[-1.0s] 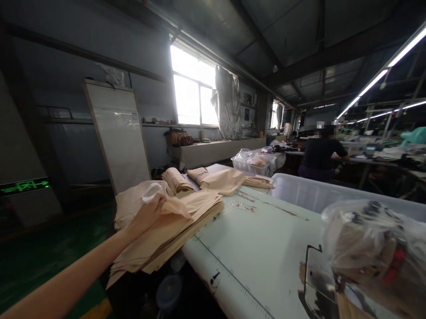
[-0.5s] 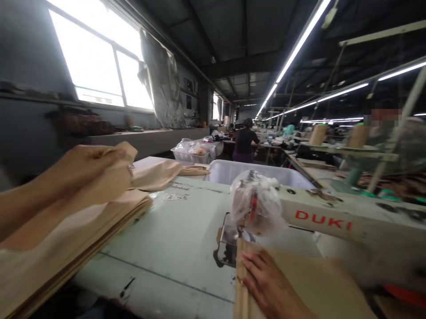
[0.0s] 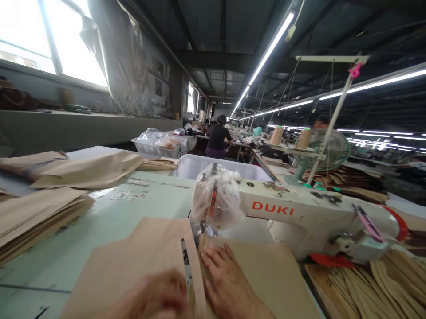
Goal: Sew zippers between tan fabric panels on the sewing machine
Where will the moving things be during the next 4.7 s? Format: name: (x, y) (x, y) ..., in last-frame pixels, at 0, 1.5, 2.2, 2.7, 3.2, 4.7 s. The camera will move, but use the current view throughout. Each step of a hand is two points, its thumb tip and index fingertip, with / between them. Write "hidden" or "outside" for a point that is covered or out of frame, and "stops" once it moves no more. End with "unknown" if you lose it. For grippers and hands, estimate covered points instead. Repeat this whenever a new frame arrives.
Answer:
tan fabric panel with slot: (136, 270) (144, 313) (150, 293) (155, 261) (160, 253) (121, 315)
tan fabric panel with zipper: (256, 284) (256, 306) (249, 292) (252, 270) (249, 258) (256, 310)
left hand: (168, 302)/(183, 271) (189, 278)/(201, 253) (187, 279)/(201, 256) (195, 284)/(205, 247) (197, 272)/(208, 233) outside/(179, 307)
right hand: (210, 281)/(199, 254) (207, 292)/(193, 271) (208, 289)/(195, 267) (213, 261)/(200, 244) (215, 257)/(204, 237) outside

